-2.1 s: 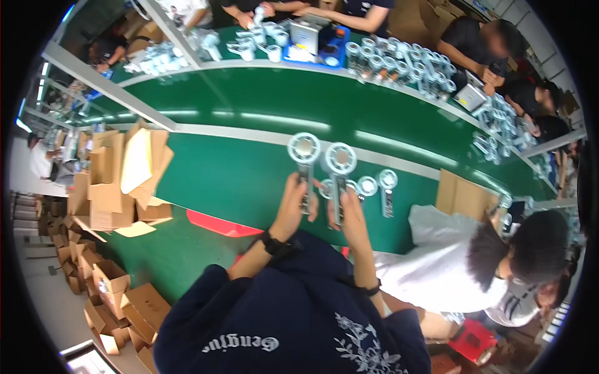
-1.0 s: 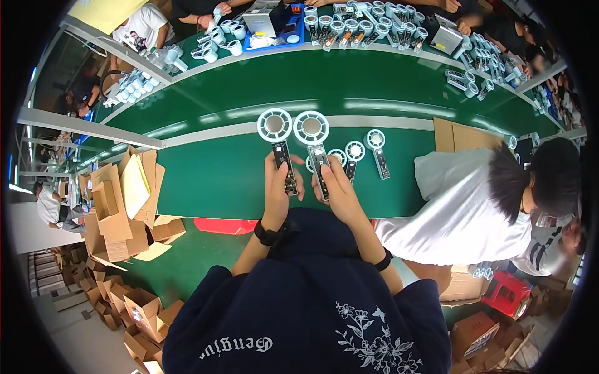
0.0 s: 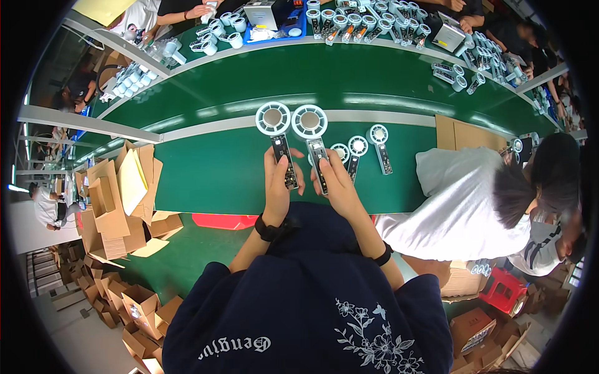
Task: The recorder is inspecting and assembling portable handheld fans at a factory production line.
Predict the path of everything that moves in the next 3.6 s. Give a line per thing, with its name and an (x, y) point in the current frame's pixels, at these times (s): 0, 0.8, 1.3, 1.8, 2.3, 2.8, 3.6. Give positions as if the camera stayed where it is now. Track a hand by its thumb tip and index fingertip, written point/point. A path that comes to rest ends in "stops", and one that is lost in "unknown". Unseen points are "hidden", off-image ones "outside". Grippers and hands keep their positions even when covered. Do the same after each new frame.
light blue handheld fan: hidden (280, 140) (277, 143) (279, 143) (261, 150) (299, 161) (306, 165)
light blue handheld fan: (314, 142) (314, 146) (312, 150) (315, 145) (387, 169) (372, 173) (386, 164)
right hand: (323, 159)/(313, 154) (324, 162)/(315, 156) (324, 161)/(314, 158) (330, 156)/(323, 158) (383, 178)/(378, 181) (371, 179)/(366, 185) (377, 165)/(377, 170)

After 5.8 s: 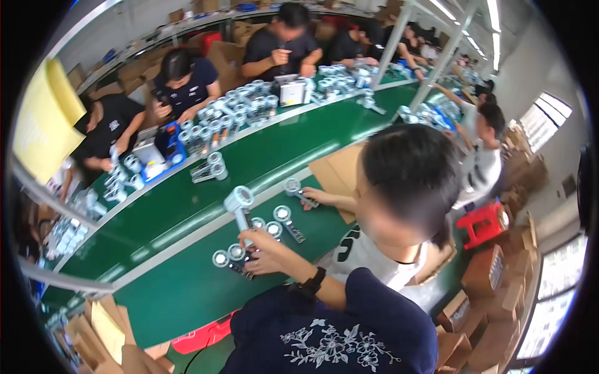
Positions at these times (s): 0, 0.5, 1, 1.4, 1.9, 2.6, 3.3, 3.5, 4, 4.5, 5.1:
light blue handheld fan: (241, 211) (225, 240) (206, 294) (193, 308) (203, 289) (205, 256) (189, 271) (192, 284) (200, 288) (192, 284) (189, 281)
left hand: (166, 248)/(172, 242) outside (238, 323)/(236, 322) (258, 350)/(260, 351) (281, 368)/(277, 369) (273, 333)/(273, 337) (264, 357)/(269, 357) (247, 361)/(248, 359) outside outside outside
right hand: (239, 238)/(242, 244) (243, 238)/(244, 240) (244, 270)/(245, 267) (242, 294)/(247, 289) (245, 294)/(241, 288) (234, 296)/(226, 283) (239, 291)/(234, 281) (233, 281)/(233, 274) (235, 281)/(236, 275) (234, 284)/(232, 279) (234, 288)/(231, 280)

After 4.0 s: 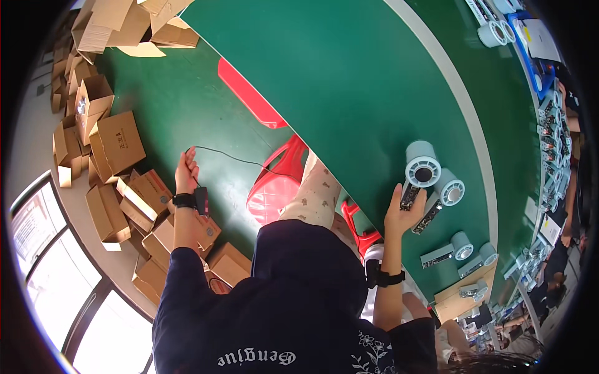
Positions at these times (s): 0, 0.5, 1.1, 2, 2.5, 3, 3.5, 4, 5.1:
light blue handheld fan: (418, 174) (406, 175) (394, 170) (413, 170) (400, 176) (384, 168) (416, 163) (414, 165) (401, 141)
left hand: (186, 152)/(194, 147) (217, 189)/(217, 191) (216, 163)/(215, 166) (179, 321)/(183, 311) (75, 198)/(75, 187) (355, 175)/(365, 174) (269, 87)/(265, 72) (264, 74)/(262, 62) (390, 166)/(394, 151)
right hand: (399, 185)/(408, 185) (395, 186)/(404, 184) (388, 186)/(402, 181) (399, 185)/(412, 178) (390, 195)/(402, 192) (359, 195)/(380, 185) (385, 179)/(389, 173) (389, 180)/(390, 174) (370, 163)/(389, 159)

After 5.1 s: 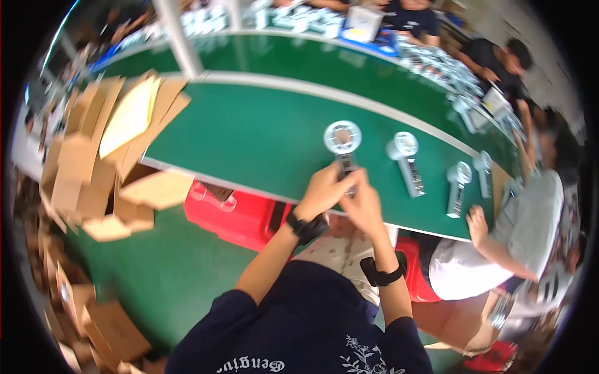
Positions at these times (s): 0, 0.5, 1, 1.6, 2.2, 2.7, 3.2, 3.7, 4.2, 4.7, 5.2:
light blue handheld fan: (406, 159) (401, 152) (370, 130) stops
light blue handheld fan: (344, 153) (316, 117) (337, 91) (303, 87) (302, 91) (301, 94) (304, 93) (330, 140) (346, 141) (389, 138) (340, 200)
light blue handheld fan: hidden (459, 102) (459, 102) (438, 94) (403, 68) (386, 56) (386, 56) (354, 59) (339, 62) (375, 41) (381, 99)
light blue handheld fan: hidden hidden (440, 81) (440, 81) (440, 81) (423, 71) (383, 70) (368, 63) (351, 59) (368, 60) (377, 101)
left hand: (354, 173)/(349, 169) (329, 132)/(331, 132) (342, 99)/(344, 96) (301, 89)/(311, 97) unknown
right hand: (342, 187)/(350, 173) (394, 164)/(409, 161) (378, 130)/(377, 140) (432, 110)/(439, 111) (383, 91)/(394, 102) (403, 73)/(410, 74) (366, 78)/(368, 81) (332, 79)/(350, 76) (325, 77)/(334, 78) (337, 64)/(332, 76) (336, 126)/(339, 130)

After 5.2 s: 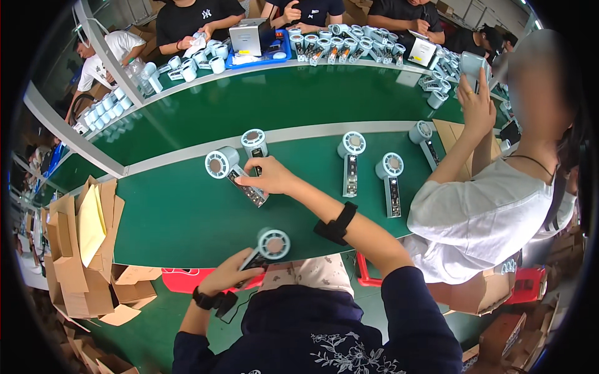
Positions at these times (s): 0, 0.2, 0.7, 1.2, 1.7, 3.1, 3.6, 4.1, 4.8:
light blue handheld fan: (265, 251) (220, 234) (235, 147) (213, 143) (216, 129) (172, 72) (200, 77) (207, 78) (210, 80)
light blue handheld fan: (232, 173) (227, 192) stops
light blue handheld fan: (256, 150) (253, 152) (264, 151) (242, 112) (272, 106) (305, 16) (230, 47) (228, 54) (236, 59)
left hand: (265, 267)/(263, 265) (220, 246)/(232, 241) (234, 157)/(250, 146) (219, 155)/(226, 133) (226, 147)/(227, 119) (180, 102)/(193, 67) (206, 101)/(218, 70) (209, 98)/(224, 69) (215, 94)/(230, 72)
right hand: (238, 181)/(247, 178) (244, 176)/(247, 166) (289, 153)/(276, 162) (287, 123)/(272, 131) (303, 125)/(290, 117) (332, 61)/(308, 59) (275, 84)/(260, 74) (271, 86)/(253, 82) (272, 83)/(254, 83)

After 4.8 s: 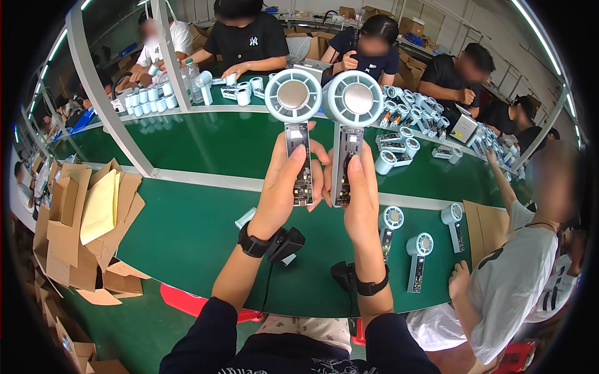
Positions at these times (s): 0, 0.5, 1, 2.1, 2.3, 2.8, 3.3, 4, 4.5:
light blue handheld fan: (390, 227) (390, 227) (390, 227) (390, 227) (405, 230) (417, 229) stops
light blue handheld fan: (296, 128) (299, 130) (329, 183) (380, 233) (390, 233) (402, 233) stops
light blue handheld fan: (350, 129) (351, 136) (381, 188) (410, 237) (418, 236) (429, 240) stops
light blue handheld fan: hidden hidden hidden (352, 160) (352, 160) (352, 160) (303, 145) (288, 136) (290, 226)
light blue handheld fan: (447, 154) (447, 154) (447, 154) (447, 154) (447, 154) (447, 154) (392, 138) (371, 132) (336, 201)
left hand: (299, 146)/(313, 124) (296, 149)/(314, 125) (322, 190)/(337, 172) (370, 231)/(369, 233) (383, 233)/(381, 238) (375, 217)/(361, 224) (291, 156)/(277, 138) (265, 134)/(275, 134) (290, 215)/(304, 220)
right hand: (359, 155)/(335, 145) (352, 157)/(335, 142) (384, 202)/(366, 194) (410, 238)/(399, 244) (419, 238)/(408, 244) (430, 221)/(432, 218) (389, 134)/(384, 137) (365, 126)/(364, 132) (335, 202)/(323, 204)

